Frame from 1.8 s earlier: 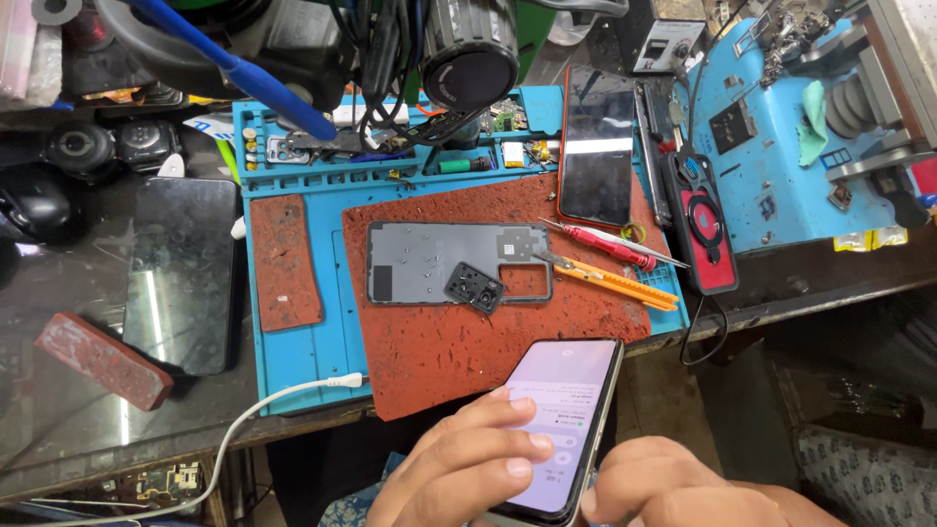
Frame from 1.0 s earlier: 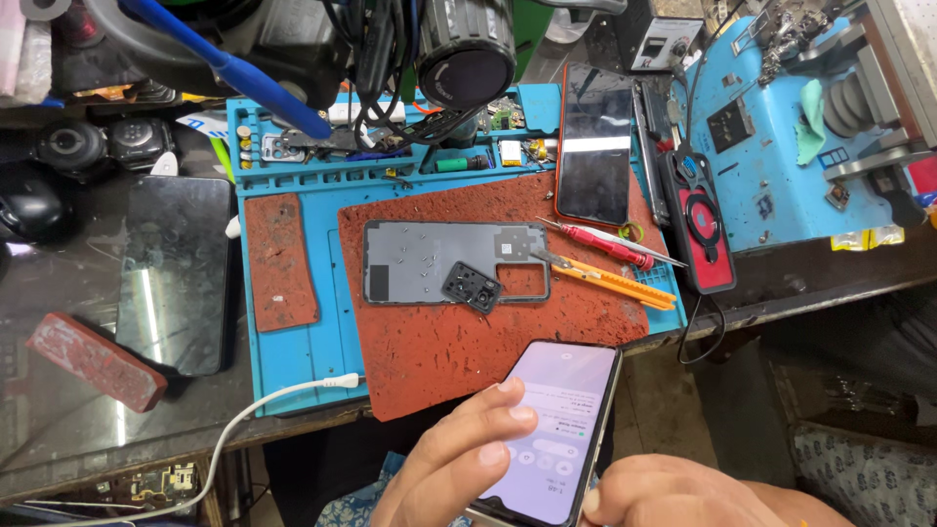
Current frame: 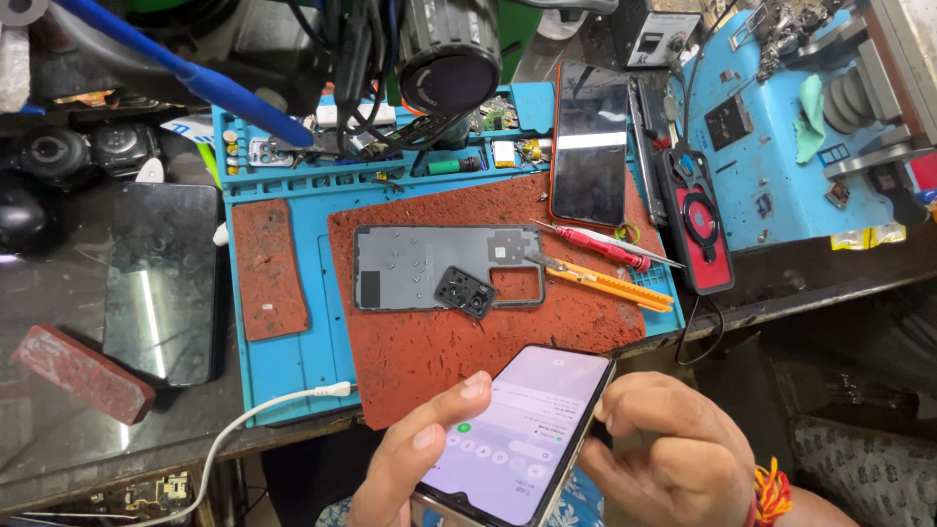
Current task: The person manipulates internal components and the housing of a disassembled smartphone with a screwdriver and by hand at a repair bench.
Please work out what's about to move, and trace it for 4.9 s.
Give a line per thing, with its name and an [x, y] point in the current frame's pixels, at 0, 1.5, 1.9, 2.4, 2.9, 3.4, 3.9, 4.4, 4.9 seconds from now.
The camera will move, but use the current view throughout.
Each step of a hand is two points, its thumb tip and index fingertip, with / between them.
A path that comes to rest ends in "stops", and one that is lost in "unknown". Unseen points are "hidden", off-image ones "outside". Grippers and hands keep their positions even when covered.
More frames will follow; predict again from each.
smartphone with exposed battery and silver frame: [517, 436] [513, 418] [514, 418] [508, 417] [494, 414] [486, 390] [533, 422] [527, 475] [541, 489]
left hand: [471, 496]/[433, 417] [473, 495]/[464, 425] [460, 511]/[439, 418] [446, 502]/[412, 399] [440, 497]/[385, 389] [438, 439]/[358, 362] [370, 421]/[513, 416] [464, 430]/[565, 435] [481, 473]/[568, 460]
right hand: [571, 435]/[662, 451] [566, 373]/[642, 376] [573, 377]/[647, 377] [583, 375]/[665, 372] [580, 365]/[651, 346] [550, 350]/[611, 312] [624, 359]/[613, 282] [567, 461]/[577, 394] [574, 484]/[605, 424]

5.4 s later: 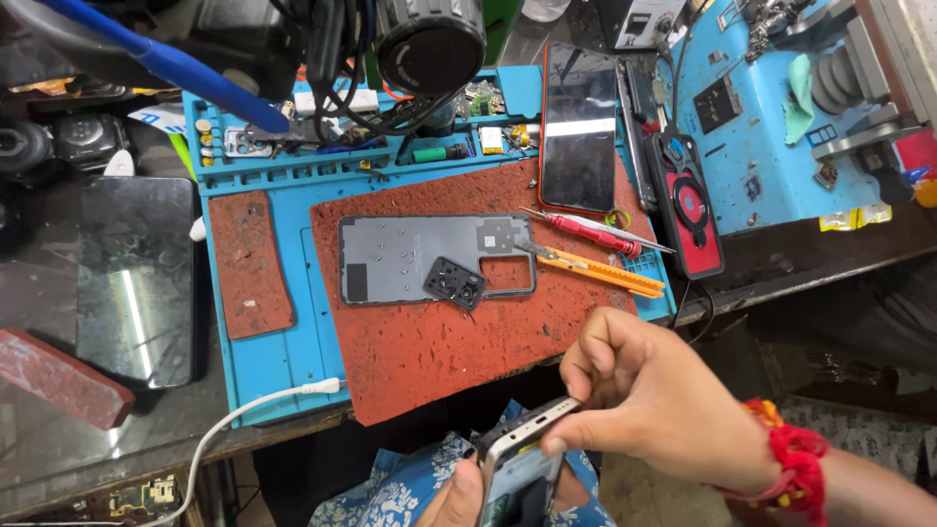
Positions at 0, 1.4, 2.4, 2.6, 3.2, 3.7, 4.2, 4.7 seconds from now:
smartphone with exposed battery and silver frame: [523, 471] [503, 479] [502, 484] [502, 482] [485, 492] [479, 465] [484, 469] [491, 474]
left hand: [454, 456]/[539, 425] [438, 461]/[538, 406] [434, 466]/[529, 418] [431, 467]/[525, 420] [424, 487]/[509, 429] [418, 447]/[498, 384] [415, 439]/[517, 398] [416, 442]/[517, 395]
right hand: [557, 438]/[605, 375] [576, 465]/[584, 442] [574, 489]/[578, 465] [574, 488]/[582, 465] [552, 510]/[566, 509] [559, 461]/[577, 421] [520, 451]/[543, 403] [522, 456]/[548, 412]

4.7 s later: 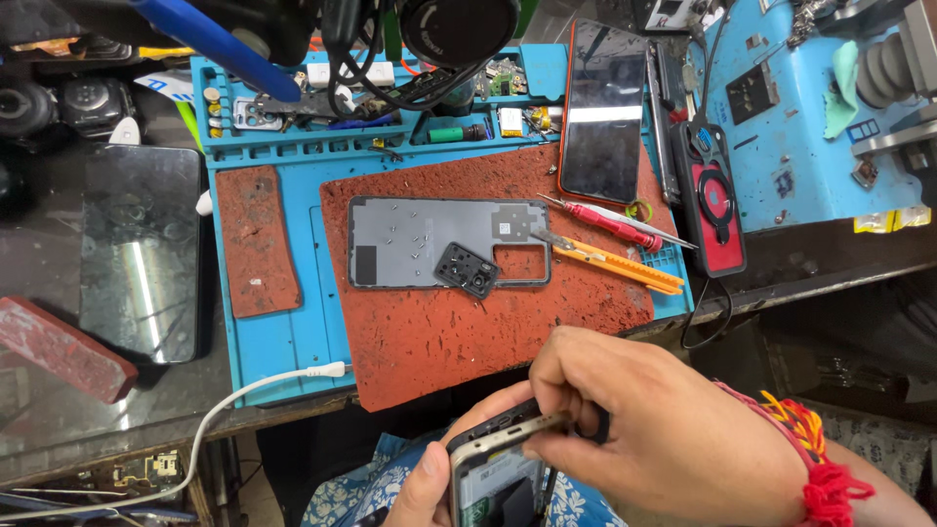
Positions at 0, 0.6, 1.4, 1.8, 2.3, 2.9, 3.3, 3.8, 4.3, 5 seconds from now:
smartphone with exposed battery and silver frame: [502, 473] [413, 385] [492, 340] [491, 344] [489, 337] [487, 321] [483, 317] [484, 318] [463, 321] [463, 337]
left hand: [426, 437]/[530, 392] [233, 419]/[366, 278] [442, 370]/[437, 338] [448, 369]/[444, 343] [448, 364]/[440, 338] [435, 358]/[431, 328] [436, 349]/[425, 317] [437, 348]/[427, 318] [419, 336]/[398, 292] [441, 416]/[385, 287]
right hand: [536, 456]/[565, 412] [519, 447]/[502, 381] [579, 323]/[634, 283] [576, 329]/[614, 306] [584, 327]/[615, 302] [577, 308]/[627, 263] [565, 310]/[624, 263] [562, 312]/[616, 273] [574, 318]/[606, 273] [565, 368]/[564, 269]

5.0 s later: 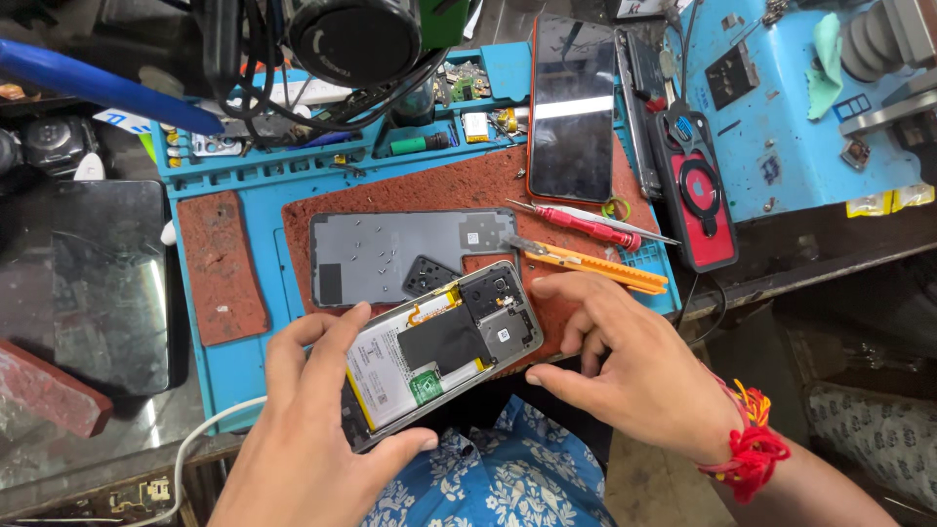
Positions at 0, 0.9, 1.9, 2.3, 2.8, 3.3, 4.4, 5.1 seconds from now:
smartphone with exposed battery and silver frame: [436, 351] [495, 383] [513, 477] [535, 498] [540, 488] [497, 452] [434, 451] [435, 443]
left hand: [415, 433]/[355, 304] [422, 481]/[360, 353] [464, 497]/[549, 460] [563, 512]/[551, 475] [548, 516]/[553, 463] [427, 405]/[547, 440] [307, 464]/[345, 395] [371, 515]/[373, 396]
right hand: [539, 382]/[535, 277] [591, 323]/[564, 252] [554, 478]/[610, 416] [574, 504]/[626, 437] [577, 508]/[625, 443] [532, 471]/[507, 349] [520, 413]/[483, 338] [523, 447]/[491, 338]

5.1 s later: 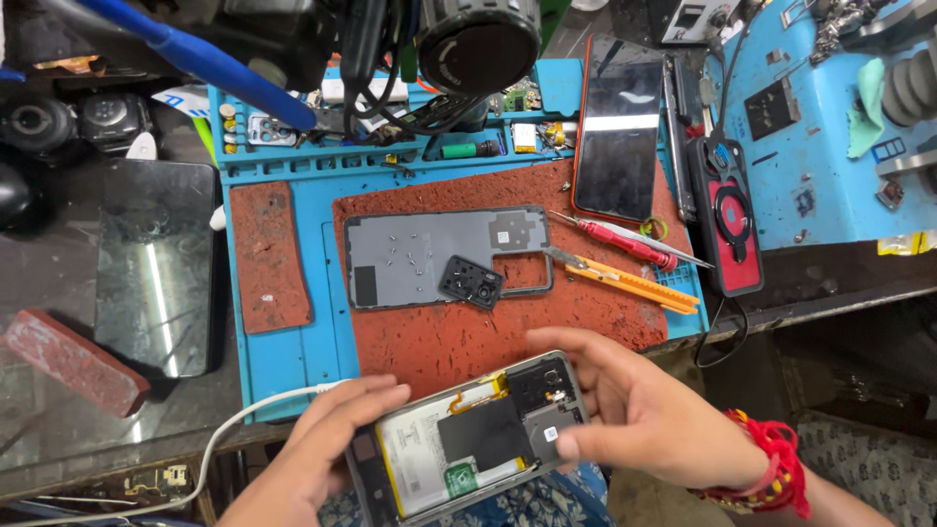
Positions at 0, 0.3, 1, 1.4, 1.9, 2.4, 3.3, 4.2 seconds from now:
smartphone with exposed battery and silver frame: [468, 439] [493, 441] [492, 392] [482, 380] stops
gray phone back cover: [448, 258] [448, 258] [448, 258] [448, 258] [448, 258] [448, 258] [445, 252] [405, 195]
small black camera lens cover: [470, 283] [470, 283] [470, 283] [470, 283] [470, 283] [452, 269] [424, 202] [424, 202]
left hand: [403, 507]/[402, 390] [449, 515]/[434, 386] [429, 478]/[427, 365] [423, 466]/[423, 346] [422, 469]/[420, 351] [421, 469]/[419, 356] [422, 465]/[415, 351] [423, 467]/[415, 347]
right hand: [561, 446]/[525, 340] [583, 478]/[559, 342] [578, 439]/[557, 308] [571, 422]/[554, 288] [521, 317]/[500, 303] [494, 320]/[477, 303] [470, 294]/[420, 175] [547, 262]/[532, 197]

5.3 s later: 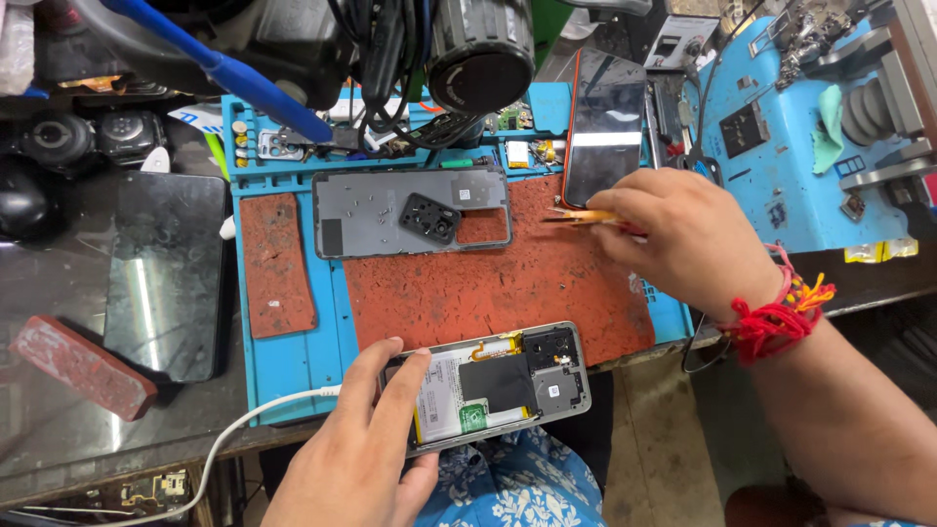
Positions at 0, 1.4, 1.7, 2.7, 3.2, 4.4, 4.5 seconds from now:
smartphone with exposed battery and silver frame: [483, 386] [485, 386] [487, 383] [499, 347] [504, 349] [493, 343] [491, 344]
bunch of tools: orange cutter, red screwdriver and tweezers: [603, 220] [616, 146] [604, 150] [614, 171] stops
left hand: [429, 463]/[419, 350] [434, 461]/[424, 349] [436, 458]/[421, 352] [443, 420]/[417, 305] [443, 427]/[416, 303] [429, 347]/[399, 294] [428, 348]/[398, 293]
right hand: [605, 233]/[598, 207] [593, 158]/[596, 105] [603, 177]/[607, 122] [566, 386]/[534, 286] [574, 393]/[538, 286] [581, 399]/[547, 329] [571, 390]/[542, 319]

